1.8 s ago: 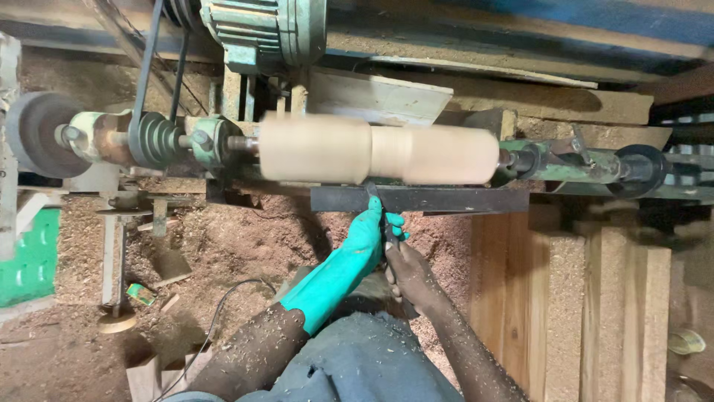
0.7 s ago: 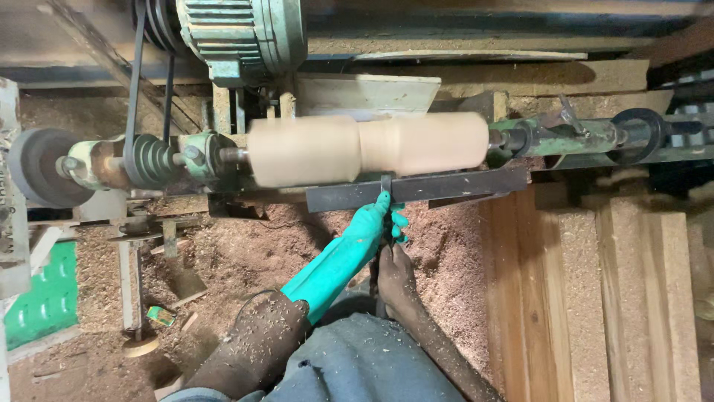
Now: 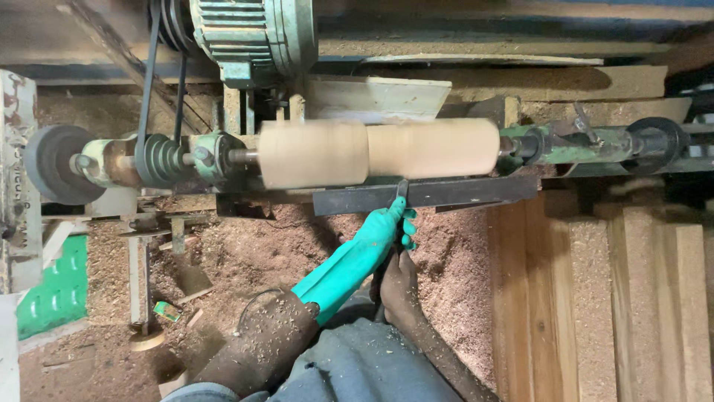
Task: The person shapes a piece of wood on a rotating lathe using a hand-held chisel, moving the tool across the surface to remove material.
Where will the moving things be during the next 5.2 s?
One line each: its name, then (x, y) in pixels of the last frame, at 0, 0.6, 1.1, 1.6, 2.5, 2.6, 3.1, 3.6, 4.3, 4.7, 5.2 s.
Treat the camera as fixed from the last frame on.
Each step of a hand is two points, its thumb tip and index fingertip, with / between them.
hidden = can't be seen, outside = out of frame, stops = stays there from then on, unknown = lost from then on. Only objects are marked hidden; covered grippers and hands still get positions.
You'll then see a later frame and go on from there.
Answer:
metal hand chisel: (392, 243) (394, 239) (395, 236) (395, 235) (382, 234) (380, 233) (374, 237) (372, 237) (368, 237) (367, 239) (362, 240)
left hand: (400, 200)/(413, 218) (392, 194)/(410, 212) (390, 194)/(410, 209) (386, 194)/(406, 210) (368, 195)/(391, 208) (365, 197)/(387, 206) (358, 201)/(375, 205) stops
right hand: (394, 246)/(385, 242) (395, 244)/(384, 241) (395, 240)/(388, 253) (396, 238)/(389, 251) (378, 230)/(379, 253) (375, 230)/(375, 253) (371, 238)/(373, 258) (367, 237)/(367, 257) (367, 238)/(364, 255) (368, 238)/(363, 256) (364, 234)/(356, 249)

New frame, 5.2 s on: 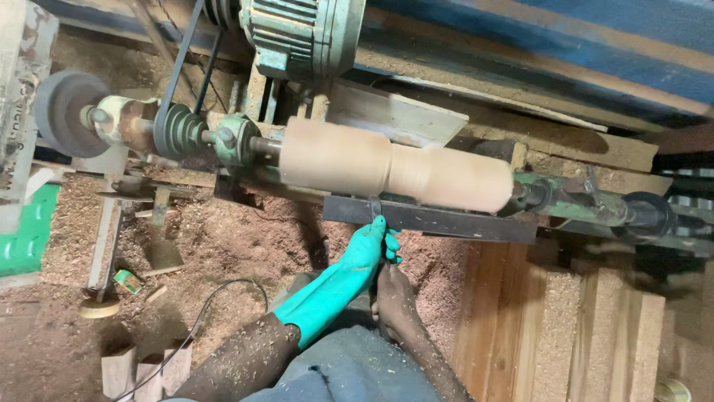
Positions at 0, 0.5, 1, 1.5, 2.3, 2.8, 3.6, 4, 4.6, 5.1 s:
metal hand chisel: (378, 261) (378, 261) (384, 261) (386, 261) (387, 261) (385, 262) (386, 266) (396, 267) (399, 266) (404, 266)
left hand: (381, 219)/(395, 232) (381, 216)/(396, 235) (383, 218)/(395, 234) (383, 216)/(393, 235) (384, 218)/(396, 239) (383, 219)/(395, 236) (393, 221)/(404, 240) (399, 224)/(409, 240) (399, 224)/(409, 240) (410, 227)/(421, 240)
right hand: (385, 258)/(372, 269) (382, 260)/(368, 275) (390, 259)/(376, 274) (391, 256)/(379, 275) (390, 257)/(376, 271) (390, 258)/(377, 273) (392, 266)/(378, 273) (402, 267)/(386, 280) (406, 264)/(393, 282) (410, 272)/(395, 280)

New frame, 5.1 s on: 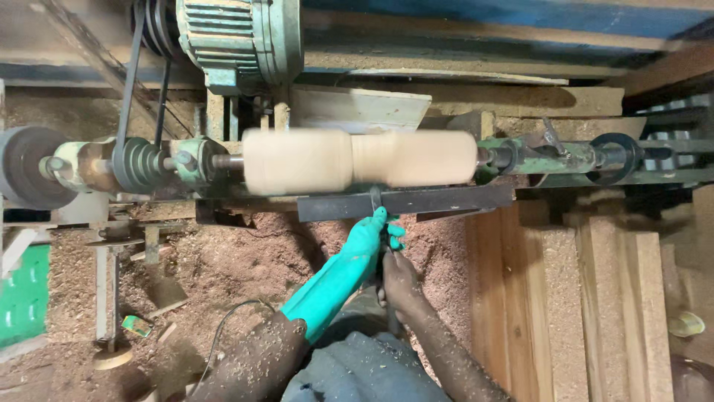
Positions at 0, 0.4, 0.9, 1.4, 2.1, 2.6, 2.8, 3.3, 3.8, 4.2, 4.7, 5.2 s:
metal hand chisel: (384, 248) (385, 250) (400, 249) (393, 247) (383, 245) (376, 249) (381, 246) (389, 245) (378, 249) (384, 251) (394, 251) (400, 247)
right hand: (389, 252)/(376, 263) (389, 252)/(375, 259) (403, 241)/(394, 261) (397, 245)/(389, 260) (385, 240)/(384, 265) (379, 245)/(369, 263) (384, 244)/(376, 260) (386, 238)/(382, 258) (381, 250)/(369, 260) (389, 248)/(378, 247) (400, 248)/(387, 259) (403, 240)/(401, 263)

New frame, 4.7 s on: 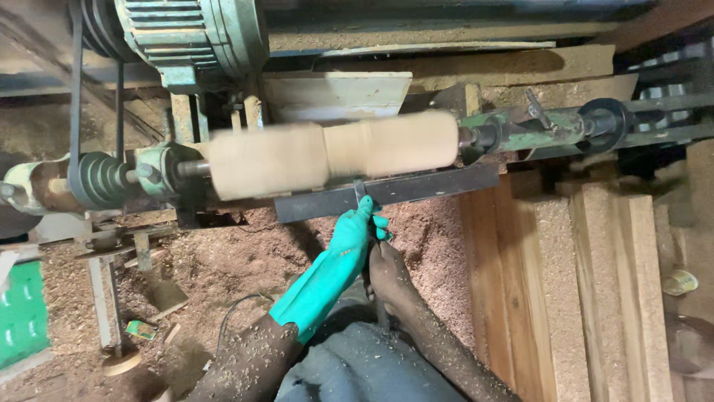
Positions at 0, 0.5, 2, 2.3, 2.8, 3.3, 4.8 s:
metal hand chisel: (370, 243) (376, 239) (380, 261) (373, 249) (373, 245) (376, 244) (267, 295)
left hand: (367, 199)/(380, 209) (356, 198)/(377, 212) outside (359, 228)/(371, 230) (369, 205)/(387, 218) (369, 205)/(387, 217) (278, 292)/(282, 282)
right hand: (374, 241)/(363, 253) (376, 234)/(376, 257) (380, 272)/(378, 290) (373, 253)/(362, 260) (376, 245)/(366, 243) (376, 242)/(361, 247) (383, 101)/(396, 109)

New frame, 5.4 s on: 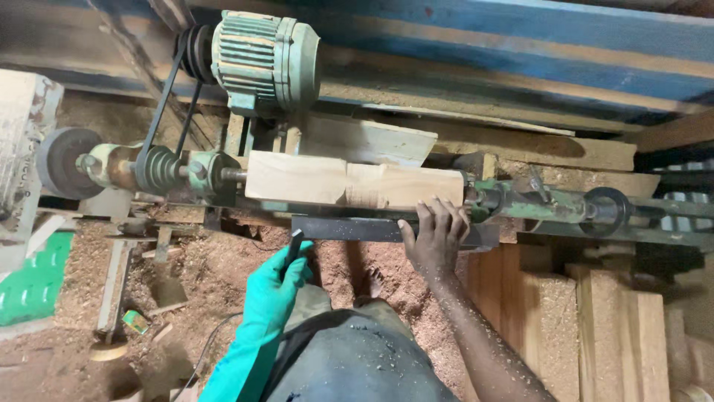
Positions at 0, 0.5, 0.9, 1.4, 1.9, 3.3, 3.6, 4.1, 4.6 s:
metal hand chisel: (288, 262) (299, 157) (278, 221) (454, 307) (397, 334) (370, 347) (404, 319) (368, 304) (355, 287)
left hand: (303, 263)/(306, 246) (308, 164)/(306, 154) (287, 224)/(284, 199) (245, 44)/outside outside (377, 336)/(383, 319) (406, 299)/(420, 291) (360, 266)/(377, 266) (360, 245)/(375, 259)
right hand: (407, 224)/(422, 206) (475, 198)/(475, 183) (462, 199)/(470, 176) (405, 299)/(408, 291) (397, 342)/(387, 341) (683, 170)/(650, 182) (647, 226)/(642, 226) (370, 318)/(361, 326) (353, 300)/(341, 301)

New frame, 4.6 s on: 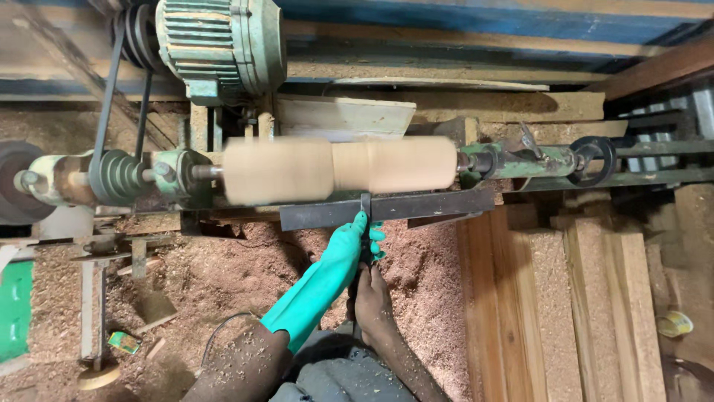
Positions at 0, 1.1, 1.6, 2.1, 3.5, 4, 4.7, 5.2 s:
metal hand chisel: (363, 257) (370, 250) (353, 247) (352, 246) (358, 252) (339, 257) (361, 251) (347, 254)
left hand: (361, 214)/(377, 226) (348, 214)/(369, 225) (333, 212)/(356, 225) (333, 210)/(356, 225) (339, 210)/(361, 230) (341, 211)/(359, 229) (339, 207)/(364, 225) (346, 210)/(363, 227)
right hand: (364, 269)/(352, 273) (375, 259)/(368, 266) (354, 256)/(354, 272) (353, 254)/(352, 269) (355, 259)/(348, 266) (333, 263)/(327, 267) (357, 252)/(352, 265) (344, 262)/(337, 265)

